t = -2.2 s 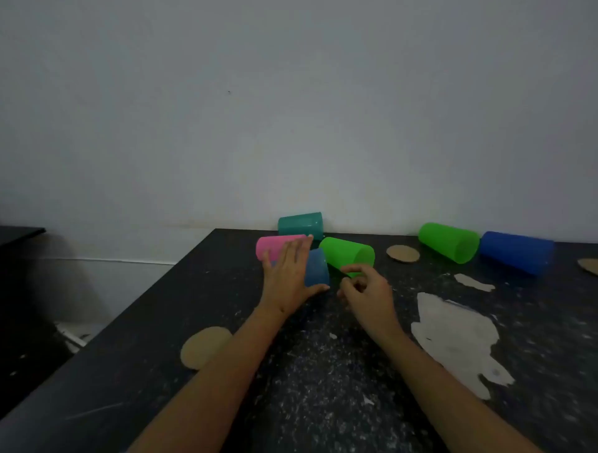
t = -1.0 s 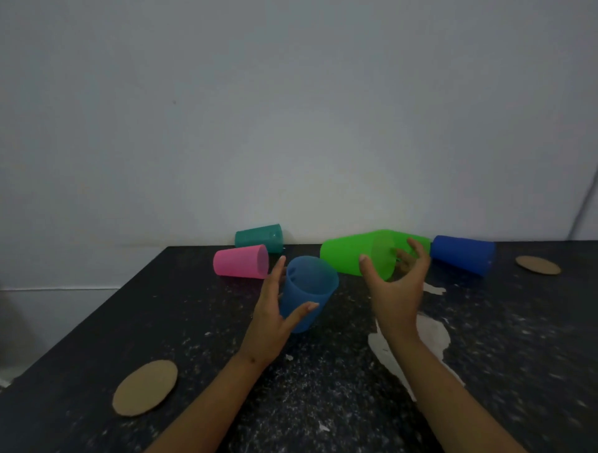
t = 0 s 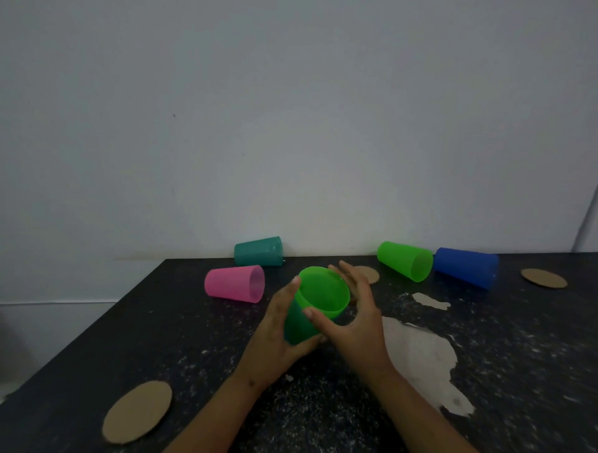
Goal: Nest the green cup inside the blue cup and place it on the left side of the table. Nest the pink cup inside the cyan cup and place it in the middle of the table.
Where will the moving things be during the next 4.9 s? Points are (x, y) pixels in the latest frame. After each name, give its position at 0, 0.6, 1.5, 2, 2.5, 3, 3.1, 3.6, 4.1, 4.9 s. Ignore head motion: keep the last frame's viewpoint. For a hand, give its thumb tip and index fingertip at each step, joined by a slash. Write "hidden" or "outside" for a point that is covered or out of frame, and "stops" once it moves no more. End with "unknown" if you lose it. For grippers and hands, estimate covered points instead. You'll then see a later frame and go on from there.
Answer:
light blue plastic cup: (301, 323) (307, 316) (291, 315) (181, 310) (154, 300) stops
green plastic cup: (318, 301) (313, 294) (292, 292) (180, 286) (151, 280) stops
left hand: (324, 335)/(295, 274) (317, 323)/(294, 270) (310, 349)/(286, 286) (121, 294)/(131, 296) (131, 298)/(154, 293) (125, 297)/(148, 294) (127, 299)/(147, 299) (183, 309)/(186, 294) (266, 306)/(256, 289) (260, 300)/(265, 251)
right hand: (305, 311)/(337, 261) (295, 327)/(315, 285) (285, 327)/(303, 290) (172, 315)/(197, 282) (145, 312)/(178, 277) (151, 327)/(178, 290) (157, 331)/(186, 292) (212, 360)/(220, 330) (306, 345)/(305, 334) (312, 336)/(312, 324)

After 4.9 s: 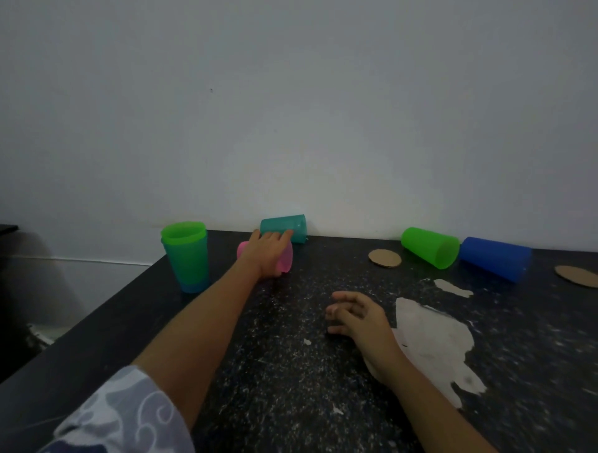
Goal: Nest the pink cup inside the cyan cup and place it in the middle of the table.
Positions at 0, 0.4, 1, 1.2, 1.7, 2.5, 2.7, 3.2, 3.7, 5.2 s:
pink plastic cup: (268, 257) (315, 249) (351, 273) (351, 255) (344, 233) (373, 221) (375, 228) (353, 274) (348, 279) (253, 222)
teal plastic cup: (284, 227) (284, 227) (284, 227) (284, 227) (290, 228) (313, 238) (324, 274) (345, 316) (347, 315) (252, 244)
left hand: (282, 272)/(290, 227) (323, 276)/(317, 205) (352, 258)/(344, 212) (316, 242)/(307, 221) (298, 245)/(290, 207) (324, 260)/(306, 221) (345, 290)/(323, 246) (364, 318)/(310, 252) (360, 318)/(325, 253) (264, 294)/(246, 278)
right hand: (331, 307)/(331, 296) (326, 305)/(352, 276) (327, 294)/(357, 255) (327, 271)/(356, 239) (326, 244)/(352, 222) (349, 231)/(389, 200) (354, 241)/(415, 198) (332, 287)/(369, 233) (330, 304)/(366, 246) (237, 231)/(264, 210)

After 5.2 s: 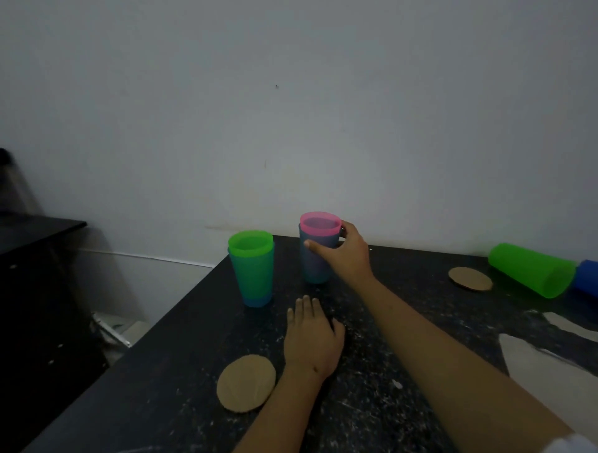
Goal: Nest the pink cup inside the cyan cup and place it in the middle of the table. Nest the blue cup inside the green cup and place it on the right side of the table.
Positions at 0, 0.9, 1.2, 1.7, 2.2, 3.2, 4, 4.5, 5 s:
pink plastic cup: (320, 232) (305, 235) stops
teal plastic cup: (319, 256) (306, 259) stops
green plastic cup: (533, 270) (533, 270) (533, 270) (541, 271) (548, 267) (419, 300) (457, 325) (407, 296) (366, 253)
dark blue plastic cup: (588, 279) (588, 279) (588, 279) outside outside (467, 287) (447, 279) (403, 254) (367, 227)
left hand: (334, 315)/(311, 293) (389, 311)/(384, 297) (504, 315)/(500, 295) (511, 290)/(539, 243) (537, 280)/(553, 240) (450, 336)/(423, 252) (478, 343)/(454, 254) (419, 295)/(369, 230) (361, 295)/(350, 276)
right hand: (307, 243)/(333, 219) (427, 280)/(430, 281) (562, 297)/(569, 297) outside outside (478, 333)/(522, 252) (503, 265)/(449, 263) (403, 272)/(401, 251) (358, 234)/(368, 229)

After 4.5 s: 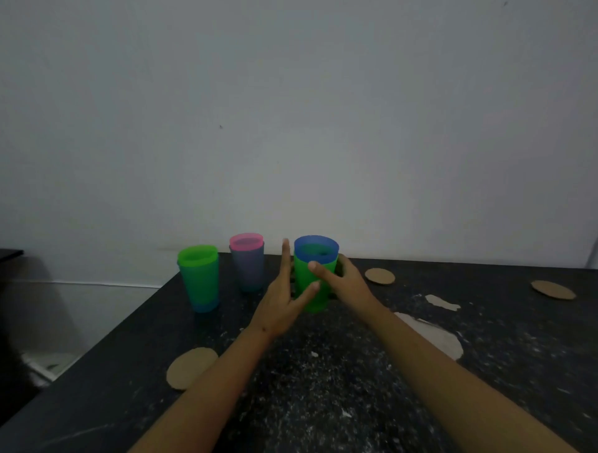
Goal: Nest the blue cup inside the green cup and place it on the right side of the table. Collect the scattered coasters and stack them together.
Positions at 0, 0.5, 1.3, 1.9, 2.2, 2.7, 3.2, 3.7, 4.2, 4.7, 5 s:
green plastic cup: (315, 284) (297, 260) (287, 260) stops
dark blue plastic cup: (316, 255) (297, 238) (287, 239) stops
round cardboard coaster: (192, 368) (192, 368) (192, 368) (192, 368) (199, 364) (242, 353) (345, 306) (344, 302) (342, 300) (338, 301) (336, 302)
round cardboard coaster: (379, 276) (379, 276) (379, 276) (379, 276) (379, 276) (379, 276) (379, 276) (379, 276) (379, 276) (408, 285) (442, 313)
left hand: (320, 280)/(287, 237) (294, 295)/(287, 281) (292, 296)/(287, 294) (245, 316)/(230, 311) (230, 363)/(203, 335) (265, 357)/(235, 333) (368, 308)/(340, 292) (357, 296)/(334, 283) (355, 294)/(333, 282) (367, 296)/(341, 273) (399, 308)/(385, 285)
right hand: (309, 265)/(313, 252) (288, 244)/(299, 240) (284, 262)/(308, 253) (300, 309)/(319, 291) (288, 326)/(307, 301) (330, 315)/(340, 288) (400, 306)/(409, 287) (393, 300)/(400, 284) (365, 277)/(400, 264) (397, 284)/(427, 267) (432, 312)/(465, 291)

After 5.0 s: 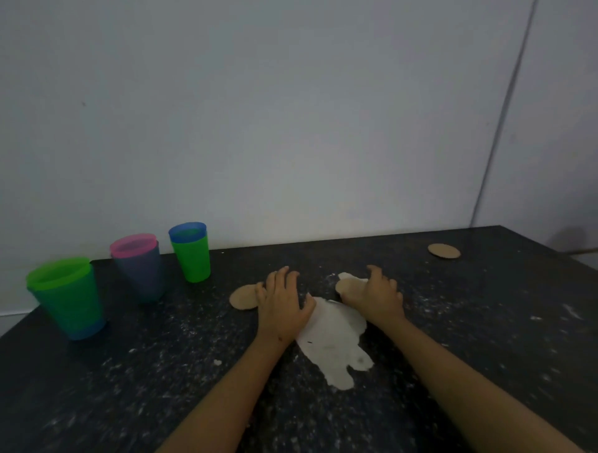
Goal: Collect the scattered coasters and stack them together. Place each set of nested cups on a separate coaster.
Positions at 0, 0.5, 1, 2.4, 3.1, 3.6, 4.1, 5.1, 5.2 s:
light blue plastic cup: (72, 307) (72, 307) (72, 307) (72, 307) (72, 307) (77, 306) (159, 285) (251, 275) (249, 277)
green plastic cup: (64, 286) (64, 286) (64, 286) (64, 286) (64, 286) (73, 285) (155, 263) (249, 255) (247, 257)
round cardboard coaster: (444, 250) (444, 250) (439, 249) (398, 280) (408, 282) stops
left hand: (308, 293)/(295, 271) (409, 305)/(402, 286) (442, 322)/(434, 303) (348, 298)/(325, 273) (104, 296)/(60, 270) (91, 298)/(44, 286) (168, 286)/(137, 263) (236, 305)/(229, 288) (236, 306)/(231, 289)
right hand: (340, 291)/(370, 265) (406, 269)/(428, 257) (417, 251)/(455, 242) (375, 279)/(405, 260) (188, 279)/(196, 278) (143, 296)/(151, 292) (153, 311)/(169, 266) (237, 288)/(258, 258) (237, 290)/(257, 260)

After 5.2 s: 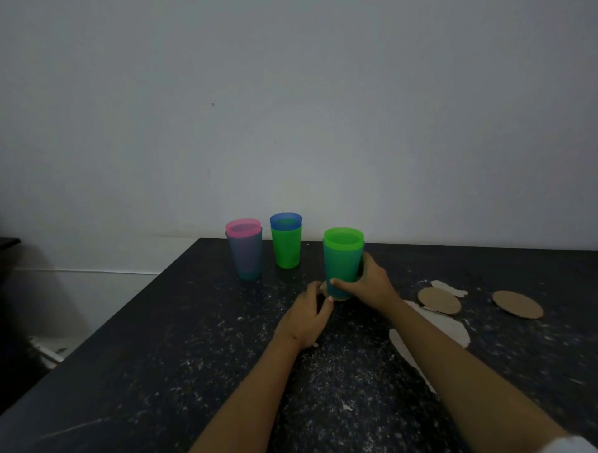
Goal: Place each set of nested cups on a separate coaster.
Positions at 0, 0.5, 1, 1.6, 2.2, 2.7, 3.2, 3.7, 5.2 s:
pink plastic cup: (244, 235) (244, 235) (244, 235) (235, 238) (362, 249) (460, 247) (451, 253) (448, 250) (448, 250)
teal plastic cup: (247, 256) (247, 256) (247, 256) (241, 259) (361, 276) (456, 277) (446, 278) stops
left hand: (332, 296)/(324, 279) (281, 280)/(278, 266) (261, 261)/(212, 242) (256, 266)/(233, 257) (366, 305)/(346, 269) (444, 317)/(416, 285) (429, 316)/(408, 292) (422, 308)/(409, 282) (257, 273)/(251, 262)
right hand: (331, 280)/(350, 254) (334, 299)/(358, 279) (269, 297)/(285, 282) (257, 285)/(276, 266) (341, 288)/(373, 243) (441, 272)/(469, 242) (432, 272)/(460, 252) (459, 281)/(501, 267) (269, 248)/(295, 217)

